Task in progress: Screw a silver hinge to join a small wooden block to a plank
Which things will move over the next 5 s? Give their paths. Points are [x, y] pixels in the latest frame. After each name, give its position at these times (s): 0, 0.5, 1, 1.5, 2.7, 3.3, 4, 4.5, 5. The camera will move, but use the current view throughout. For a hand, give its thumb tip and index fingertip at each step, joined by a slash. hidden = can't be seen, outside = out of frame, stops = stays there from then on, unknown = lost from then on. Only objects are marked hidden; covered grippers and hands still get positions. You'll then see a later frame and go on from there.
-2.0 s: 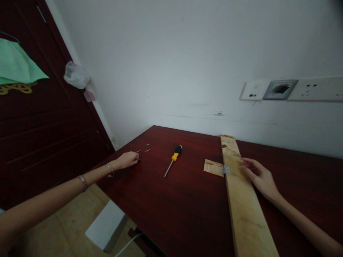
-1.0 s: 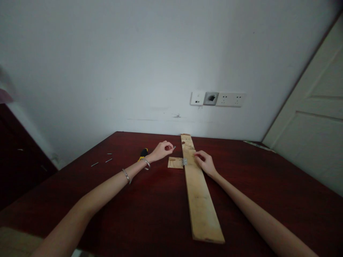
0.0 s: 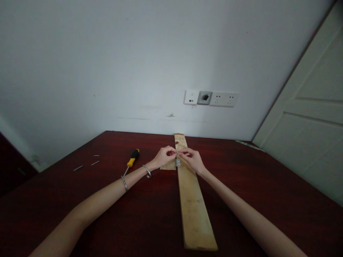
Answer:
small silver screw: [177, 153] [179, 154] [180, 157] [179, 159] [178, 162] stops
left hand: [176, 155]/[177, 156] [177, 156]/[178, 155] [169, 144]/[172, 144] [168, 143]/[170, 144] [165, 142]/[168, 143] [101, 150]/[103, 150] [74, 171]/[73, 172] [75, 171]/[75, 172] [78, 168]/[77, 168]

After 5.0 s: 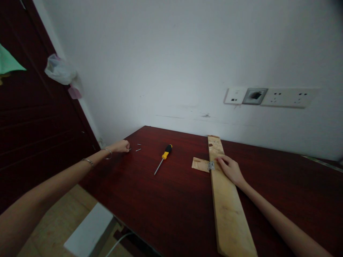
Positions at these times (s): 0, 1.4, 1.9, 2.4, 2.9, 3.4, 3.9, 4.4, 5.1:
small silver screw: [129, 150] [208, 142] [212, 147] [212, 150] [214, 161] [213, 164] stops
left hand: [128, 150]/[127, 150] [208, 146]/[205, 146] [212, 151]/[210, 150] [211, 153]/[212, 153] [202, 142]/[203, 143] [201, 142]/[202, 143] [201, 142]/[202, 144] [200, 142]/[202, 144] [162, 141]/[163, 139]
right hand: [218, 159]/[215, 160] [216, 151]/[213, 150] [215, 149]/[213, 148] [214, 150]/[213, 151] [215, 160]/[214, 161] [214, 164]/[213, 165] [214, 167]/[213, 166] [214, 168]/[212, 165] [224, 163]/[221, 164]

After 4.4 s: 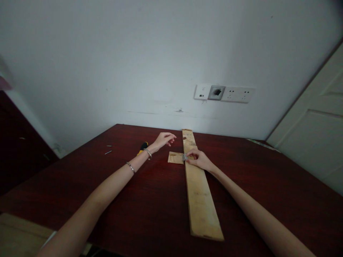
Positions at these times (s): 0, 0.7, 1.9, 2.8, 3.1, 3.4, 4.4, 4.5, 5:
small silver screw: [108, 152] hidden [109, 151] [182, 138] [180, 139] [184, 141] [189, 148] [188, 149] [185, 151]
left hand: [174, 138]/[176, 139] [136, 140]/[137, 138] [107, 152]/[106, 152] [181, 141]/[180, 141] [180, 142]/[179, 142] [184, 146]/[183, 146] [182, 160]/[183, 149] [179, 165]/[181, 151] [181, 167]/[180, 155]
right hand: [187, 160]/[186, 157] [195, 154]/[193, 156] [195, 155]/[193, 157] [194, 154]/[192, 156] [194, 152]/[192, 152] [191, 146]/[190, 146] [188, 148]/[188, 149] [187, 148]/[188, 149] [185, 148]/[184, 149]

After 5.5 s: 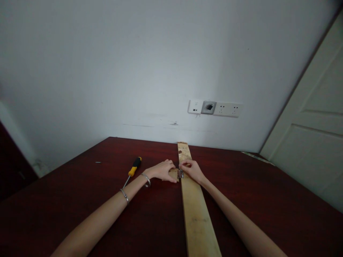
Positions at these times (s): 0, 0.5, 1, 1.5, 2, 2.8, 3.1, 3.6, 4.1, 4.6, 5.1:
left hand: [176, 184]/[175, 171] [176, 184]/[175, 171] [176, 183]/[176, 171] [177, 184]/[175, 172] [177, 183]/[176, 171] [177, 183]/[177, 171] [177, 184]/[177, 171] [177, 184]/[177, 170] [174, 176]/[174, 163] [110, 153]/[115, 153] [93, 164]/[93, 166]

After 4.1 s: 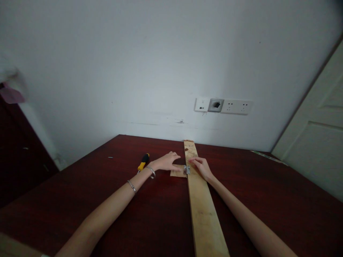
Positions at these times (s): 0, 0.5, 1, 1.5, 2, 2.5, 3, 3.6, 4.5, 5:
small silver screw: [110, 157] [110, 157] [110, 157] [110, 158] [111, 157] [156, 134] [188, 151] [190, 150] [188, 152] [189, 157]
left hand: [181, 171]/[181, 159] [121, 149]/[125, 149] [106, 158]/[106, 160] [108, 158]/[107, 161] [111, 156]/[109, 160] [155, 137]/[156, 138] [189, 155]/[188, 155] [190, 155]/[190, 156] [189, 156]/[189, 156] [180, 175]/[182, 160]

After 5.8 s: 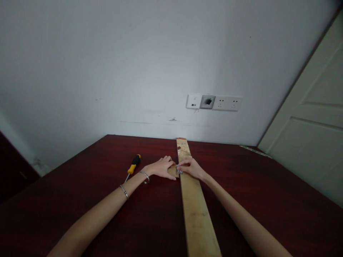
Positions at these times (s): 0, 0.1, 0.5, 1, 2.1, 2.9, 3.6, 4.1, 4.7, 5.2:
left hand: [175, 181]/[175, 166] [175, 181]/[175, 165] [175, 181]/[175, 166] [176, 180]/[175, 165] [176, 180]/[175, 166] [176, 180]/[175, 165] [176, 181]/[175, 166] [173, 169]/[173, 157] [141, 159]/[133, 160] [142, 165]/[134, 165]
right hand: [177, 168]/[177, 167] [177, 168]/[177, 167] [176, 170]/[176, 168] [177, 171]/[177, 170] [177, 172]/[177, 171] [178, 173]/[177, 172] [186, 161]/[183, 163] [186, 159]/[184, 161] [186, 159]/[185, 160] [188, 159]/[187, 160]

